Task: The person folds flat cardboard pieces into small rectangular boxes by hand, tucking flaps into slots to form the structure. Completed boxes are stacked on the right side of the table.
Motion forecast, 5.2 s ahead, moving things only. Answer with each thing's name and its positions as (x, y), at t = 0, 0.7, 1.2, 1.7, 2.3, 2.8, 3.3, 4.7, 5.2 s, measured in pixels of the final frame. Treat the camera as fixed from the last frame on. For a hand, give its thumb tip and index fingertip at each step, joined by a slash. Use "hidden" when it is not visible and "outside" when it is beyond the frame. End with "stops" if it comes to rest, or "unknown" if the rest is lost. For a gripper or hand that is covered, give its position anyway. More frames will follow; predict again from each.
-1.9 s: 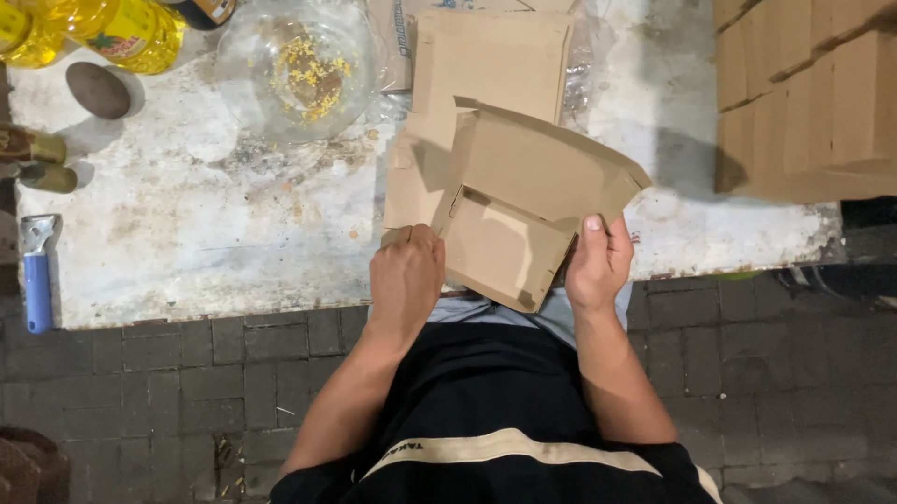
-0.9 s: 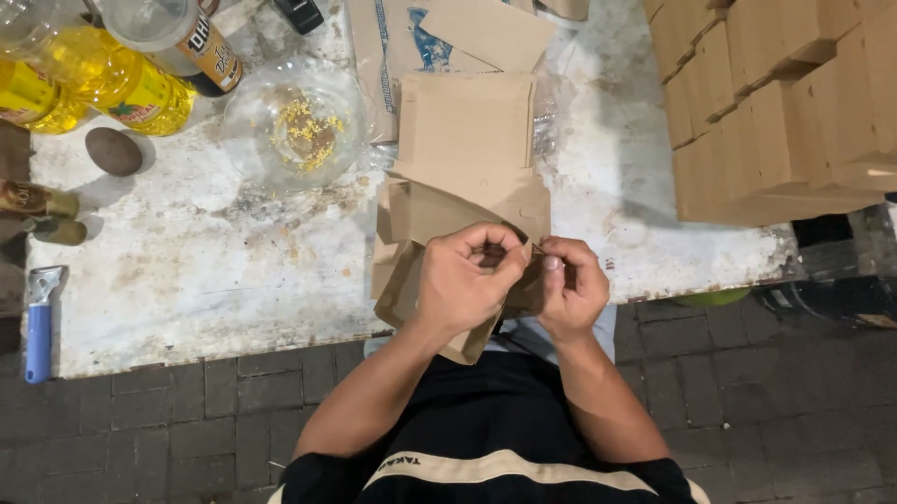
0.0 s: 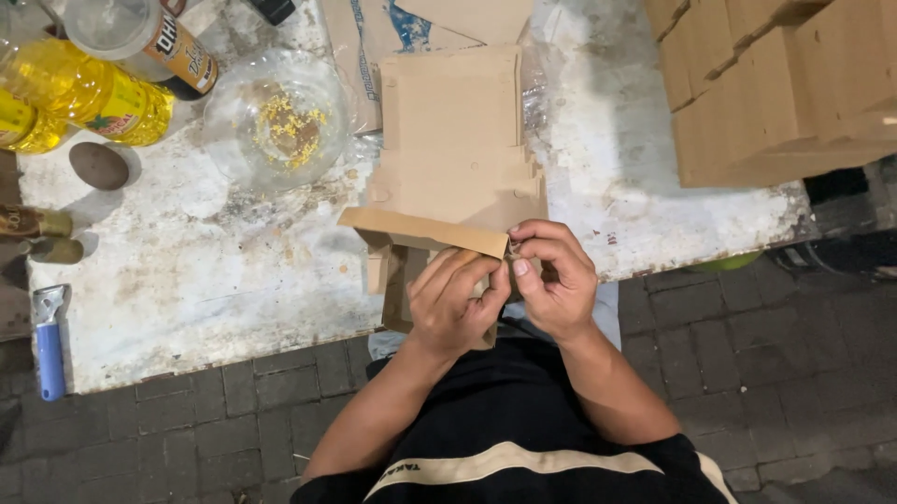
small brown cardboard box: (428, 249) (425, 251) (429, 243) (421, 239) (497, 193) (523, 190) (527, 188) (486, 185) (485, 181)
left hand: (501, 255)/(500, 263) (502, 266)/(503, 267) (491, 256)/(481, 246) (498, 242)/(474, 243) (486, 252)/(486, 238) (503, 250)/(500, 250) (494, 244)/(491, 239) (435, 220)/(420, 197) (467, 246)/(460, 223)
right hand: (519, 256)/(517, 253) (514, 256)/(511, 255) (503, 260)/(509, 250) (494, 257)/(506, 233) (556, 254)/(553, 213) (519, 241)/(526, 238) (529, 240)/(524, 242) (572, 217)/(588, 191) (482, 246)/(496, 203)

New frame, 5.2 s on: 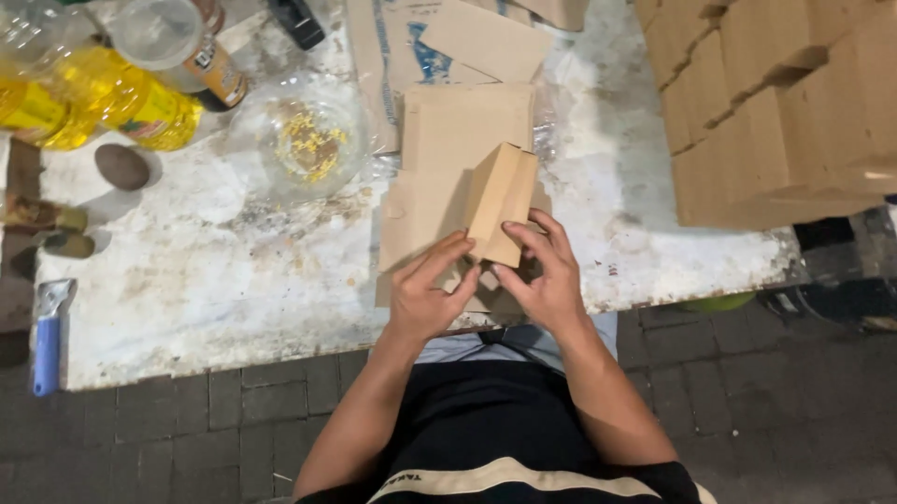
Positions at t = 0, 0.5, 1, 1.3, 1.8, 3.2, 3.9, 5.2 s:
small brown cardboard box: (502, 204) (528, 201) (741, 293) (757, 262) (747, 265) stops
small brown cardboard box: (446, 193) (446, 193) (446, 193) (446, 193) (446, 193) (477, 197) (466, 196) (457, 197)
left hand: (478, 265)/(474, 243) (550, 276)/(551, 273) (542, 286)/(549, 276) (529, 334)/(534, 281) (521, 321)/(527, 280) (504, 284)/(500, 285) (504, 282)/(503, 275) (494, 260)/(489, 249)
right hand: (491, 267)/(508, 226) (531, 259)/(550, 251) (719, 332)/(735, 342) (741, 299)/(757, 307) (741, 331)/(760, 344) (530, 279)/(539, 283) (517, 280)/(525, 284) (501, 277)/(510, 278)

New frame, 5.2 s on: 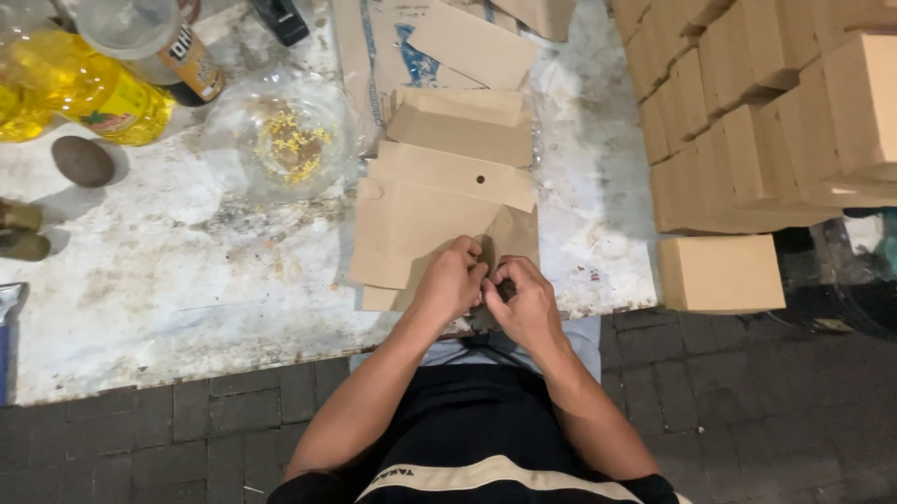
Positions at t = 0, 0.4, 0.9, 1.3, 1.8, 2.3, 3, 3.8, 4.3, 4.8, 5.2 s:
small brown cardboard box: (448, 203) (456, 219) (461, 174) (475, 172) (471, 171) (462, 190) (416, 133) (456, 202) (456, 213) (463, 219) (460, 222)
left hand: (481, 265)/(476, 255) (404, 262)/(364, 238) (450, 267)/(453, 278) (482, 276)/(481, 278) (475, 273)/(474, 274) (465, 278)/(457, 284) (459, 213)/(473, 191) (497, 268)/(491, 243) (511, 312)/(499, 299) (494, 337)/(487, 329) (504, 307)/(496, 303)
right hand: (487, 282)/(496, 283) (538, 255)/(543, 259) (477, 296)/(480, 296) (510, 263)/(507, 274) (492, 276)/(489, 264) (475, 296)/(458, 260) (561, 252)/(564, 239) (510, 265)/(553, 219) (522, 255)/(545, 225) (500, 260)/(513, 225) (525, 278)/(507, 230)

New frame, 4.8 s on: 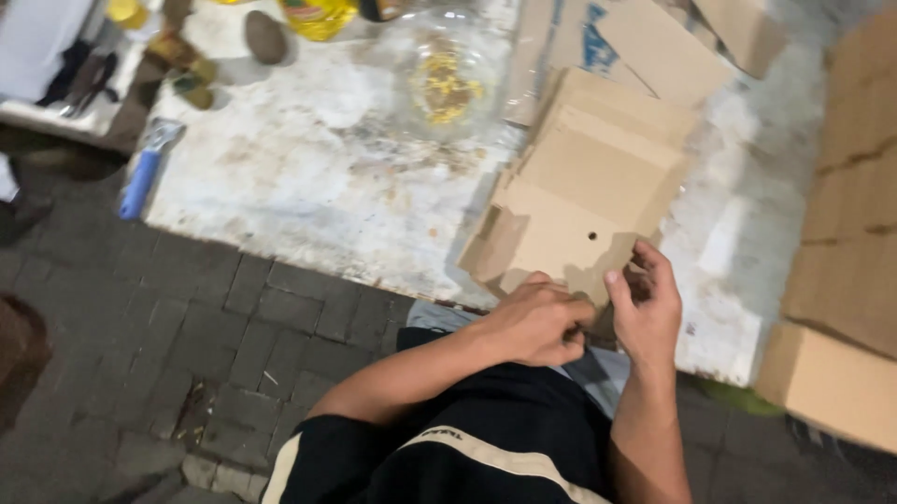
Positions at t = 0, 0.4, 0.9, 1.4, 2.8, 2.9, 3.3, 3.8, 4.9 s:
small brown cardboard box: (582, 217) (573, 220) (589, 221) (569, 209) (600, 226) (629, 233) (606, 243) (636, 269) (650, 281)
left hand: (582, 340)/(577, 329) (615, 315)/(598, 309) (617, 239)/(625, 232) (591, 261)/(597, 253) (593, 296)/(610, 293) (598, 275)/(597, 271) (554, 227)/(538, 182) (595, 304)/(614, 288) (641, 284)/(636, 282)
right hand: (613, 270)/(639, 241) (627, 298)/(631, 244) (626, 284)/(629, 287) (608, 272)/(604, 282) (600, 278)/(616, 266) (626, 285)/(636, 273) (656, 269)/(667, 264) (665, 306)/(659, 300) (660, 287)/(663, 276)

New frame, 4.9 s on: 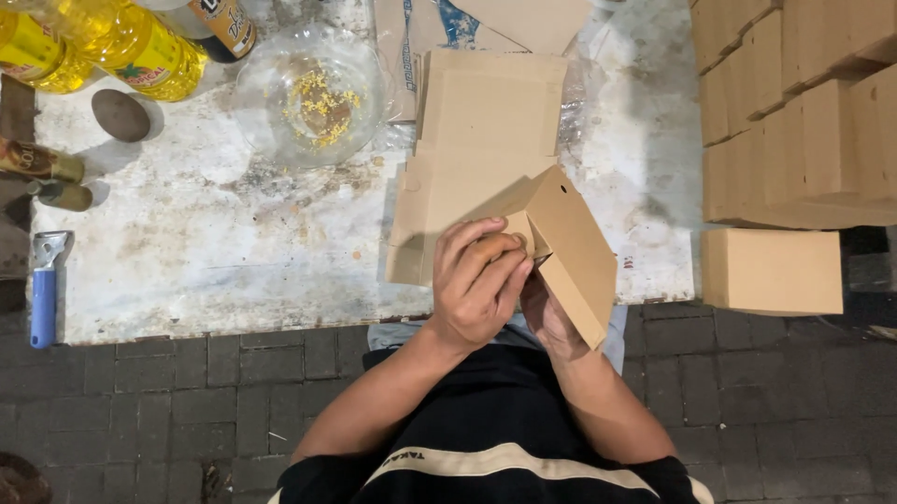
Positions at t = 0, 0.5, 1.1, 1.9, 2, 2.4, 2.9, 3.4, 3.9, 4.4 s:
small brown cardboard box: (549, 245) (545, 251) (546, 256) (526, 249) (526, 237) (483, 222) (475, 220) (473, 222) (473, 216) (509, 245)
left hand: (531, 255)/(528, 254) (525, 266)/(536, 257) (483, 238)/(485, 226) (483, 221)/(483, 227) (487, 213)/(461, 172) (551, 263)/(542, 257) (525, 264)/(521, 265) (525, 267)/(523, 269) (524, 256)/(538, 260) (458, 213)/(457, 226)
right hand: (567, 244)/(568, 233) (565, 231)/(576, 222) (595, 240)/(629, 234) (580, 244)/(595, 219) (585, 246)/(615, 213) (536, 269)/(549, 265) (534, 272)/(544, 270) (526, 276)/(535, 271) (533, 261)/(544, 246) (626, 228)/(660, 207)

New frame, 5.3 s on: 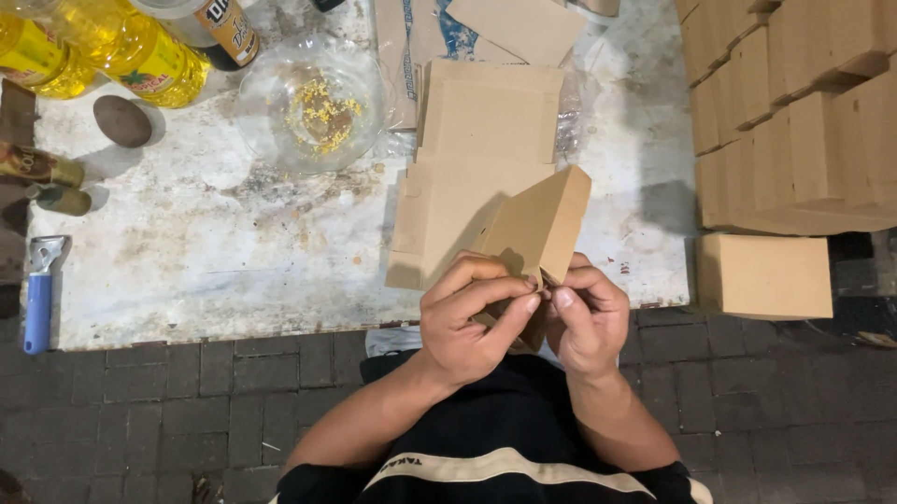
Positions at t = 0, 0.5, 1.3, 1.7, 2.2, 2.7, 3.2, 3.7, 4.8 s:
small brown cardboard box: (533, 241) (531, 238) (528, 231) (456, 216) (479, 216) (484, 205) (535, 217) (814, 305) (798, 271)
left hand: (534, 288)/(531, 285) (528, 278)/(527, 277) (521, 270)/(526, 272) (373, 222)/(354, 195) (430, 254)/(420, 221) (465, 266)/(480, 246) (501, 288)/(527, 293) (526, 292)/(534, 279) (543, 306)/(548, 279)
right hand: (559, 288)/(556, 291) (545, 281)/(548, 274) (527, 286)/(519, 260) (546, 264)/(565, 241) (505, 271)/(543, 227) (489, 280)/(492, 248) (545, 274)/(577, 246) (781, 342)/(821, 360) (567, 275)/(571, 259)

